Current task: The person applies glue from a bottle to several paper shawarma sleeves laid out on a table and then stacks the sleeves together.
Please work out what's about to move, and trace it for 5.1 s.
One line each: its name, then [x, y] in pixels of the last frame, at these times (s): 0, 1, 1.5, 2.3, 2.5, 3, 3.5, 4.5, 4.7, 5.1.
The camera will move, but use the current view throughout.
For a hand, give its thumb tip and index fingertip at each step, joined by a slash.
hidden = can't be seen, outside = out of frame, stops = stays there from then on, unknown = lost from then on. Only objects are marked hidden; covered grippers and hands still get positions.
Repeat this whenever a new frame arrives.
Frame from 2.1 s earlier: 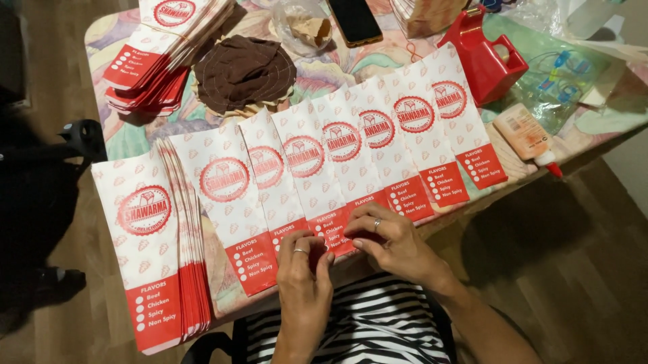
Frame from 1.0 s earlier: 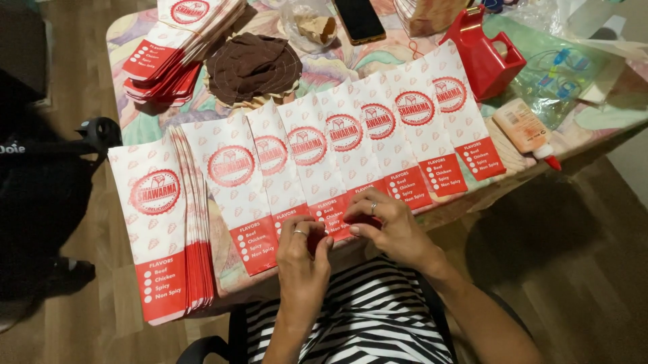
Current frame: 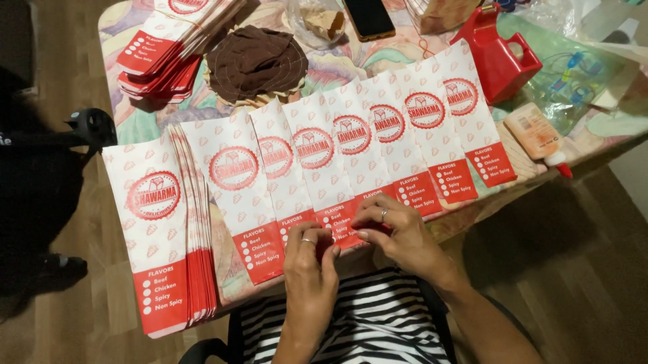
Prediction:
left hand: [330, 246]/[330, 239] [283, 278]/[279, 265] [298, 271]/[298, 260] [299, 273]/[290, 257] [295, 270]/[291, 259] [294, 274]/[291, 265] [281, 273]/[291, 263] [288, 254]/[280, 246] [280, 263]/[278, 248] [277, 258]/[268, 247]
right hand: [357, 231]/[353, 224] [348, 260]/[336, 245] [341, 247]/[336, 237] [339, 255]/[332, 237] [322, 268]/[309, 251] [326, 267]/[315, 252] [328, 261]/[316, 249] [303, 249]/[307, 235] [313, 247]/[309, 239] [312, 249]/[305, 240]

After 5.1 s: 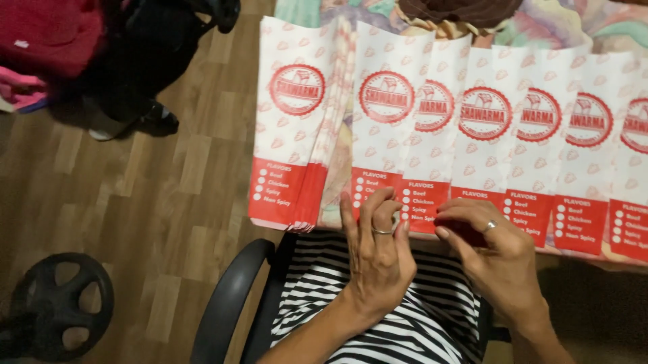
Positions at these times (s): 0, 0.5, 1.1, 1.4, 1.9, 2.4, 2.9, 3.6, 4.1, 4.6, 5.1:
small bunch of red and white shawarma sleeves: [535, 144] [535, 144] [535, 144] [535, 144] [535, 144] [535, 144] [535, 144] [535, 144] [559, 130] [535, 136] [489, 140]
left hand: [399, 221]/[400, 206] [362, 230]/[368, 217] [345, 227]/[356, 223] [340, 224]/[356, 219] [353, 220]/[354, 219] [365, 215]/[356, 201] [365, 213]/[354, 188] [359, 201]/[374, 181] [393, 170]/[393, 132] [406, 154]/[391, 115] [429, 151]/[409, 115]
right hand: [440, 230]/[440, 218] [404, 240]/[405, 220] [392, 243]/[386, 229] [392, 243]/[389, 228] [391, 227]/[394, 221] [376, 222]/[381, 204] [389, 220]/[386, 203] [406, 203]/[402, 193] outside outside [597, 121]/[556, 122]

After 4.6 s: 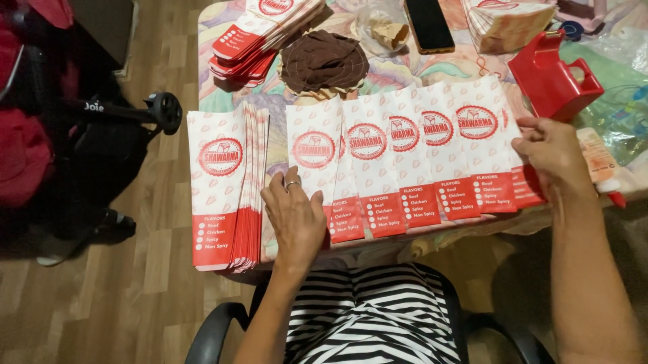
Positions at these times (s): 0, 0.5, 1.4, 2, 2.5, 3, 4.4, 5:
small bunch of red and white shawarma sleeves: [405, 157] [368, 167] [368, 146] [375, 173] [394, 176] [402, 199] [392, 266] [391, 271]
left hand: [316, 194]/[294, 169] [332, 187]/[308, 165] [314, 177]/[288, 153] [321, 163]/[297, 107] [333, 163]/[329, 116] [330, 196]/[345, 137] [326, 272]/[333, 215] [327, 272]/[333, 220]
right hand: [512, 141]/[515, 123] [420, 138]/[404, 144] [393, 168]/[374, 128] [424, 180]/[417, 161] [541, 169]/[514, 151] [542, 198]/[511, 179] [501, 293]/[509, 287] [498, 291]/[514, 282]

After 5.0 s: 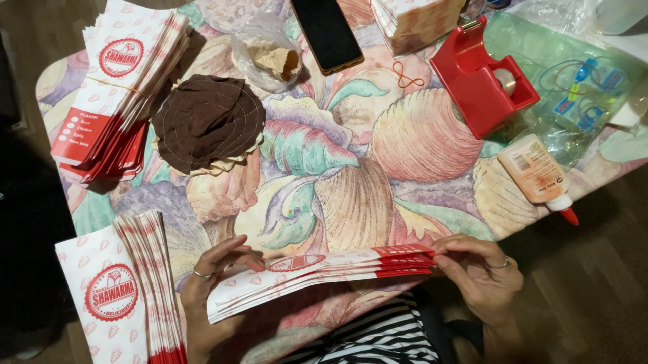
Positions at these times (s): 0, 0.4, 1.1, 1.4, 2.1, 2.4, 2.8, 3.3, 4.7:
left hand: [249, 297]/[242, 238] [243, 296]/[241, 237] [247, 291]/[242, 235] [251, 285]/[242, 234] [261, 277]/[245, 231] [266, 274]/[246, 230] [271, 285]/[249, 232] [270, 282]/[250, 238] outside
right hand: [436, 258]/[449, 247] [436, 261]/[448, 249] [434, 272]/[452, 251] [438, 257]/[458, 240] [396, 278]/[427, 213] [429, 270]/[430, 223] [407, 258]/[416, 231] [414, 259]/[425, 223] [484, 295]/[474, 252]

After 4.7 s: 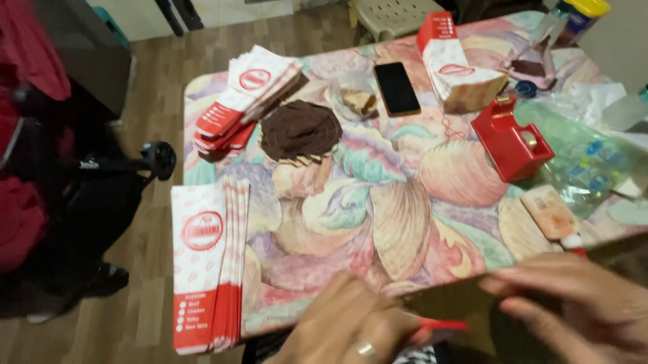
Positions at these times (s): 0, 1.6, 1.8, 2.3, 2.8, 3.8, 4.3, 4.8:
small bunch of red and white shawarma sleeves: [405, 322] [434, 232] [385, 222] [411, 232] [472, 127] [361, 91] stops
clear plastic bag with brown paper scraps: [353, 98] [353, 98] [353, 98] [353, 98] [358, 115] [407, 165] [459, 237] [456, 302]
left hand: [436, 322]/[409, 329] [329, 219]/[341, 211] [312, 212]/[321, 195] [364, 188]/[388, 189] [380, 123]/[359, 102] [417, 195]/[365, 85] [419, 253]/[394, 257] [448, 288]/[402, 291]
right hand: [506, 308]/[501, 268] [595, 271]/[576, 248] [492, 274]/[480, 254] [423, 247]/[410, 220] [480, 141]/[490, 111] [423, 173]/[402, 139] [478, 213]/[481, 209] [489, 244]/[498, 239]

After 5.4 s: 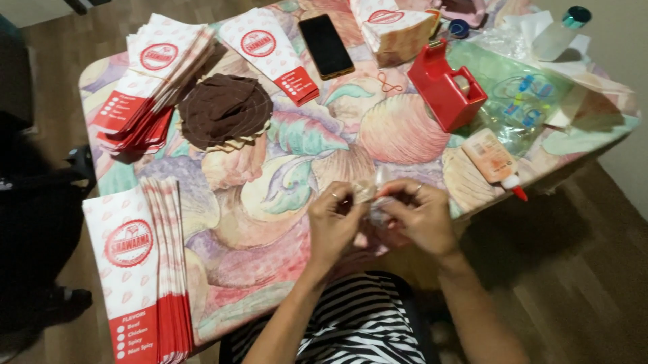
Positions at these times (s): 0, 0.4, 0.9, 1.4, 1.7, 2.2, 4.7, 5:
clear plastic bag with brown paper scraps: [373, 210] [389, 202] [414, 204] [418, 219] [375, 230] [333, 239] hidden hidden
red and white paper shawarma sleeve: [130, 275] [130, 275] [130, 275] [130, 275] [130, 275] [130, 275] [198, 228] [230, 210]
left hand: [372, 197]/[364, 198] [376, 204]/[377, 205] [405, 197]/[410, 195] [414, 217]/[414, 214] [393, 241]/[384, 217] [349, 241]/[333, 236] [245, 252]/[228, 242] [293, 221]/[288, 230]
right hand: [382, 201]/[382, 194] [413, 205]/[403, 185] [411, 200]/[413, 198] [416, 203]/[410, 196] [385, 214]/[381, 212] [342, 219]/[343, 219] [426, 126]/[427, 126] [362, 201]/[355, 194]

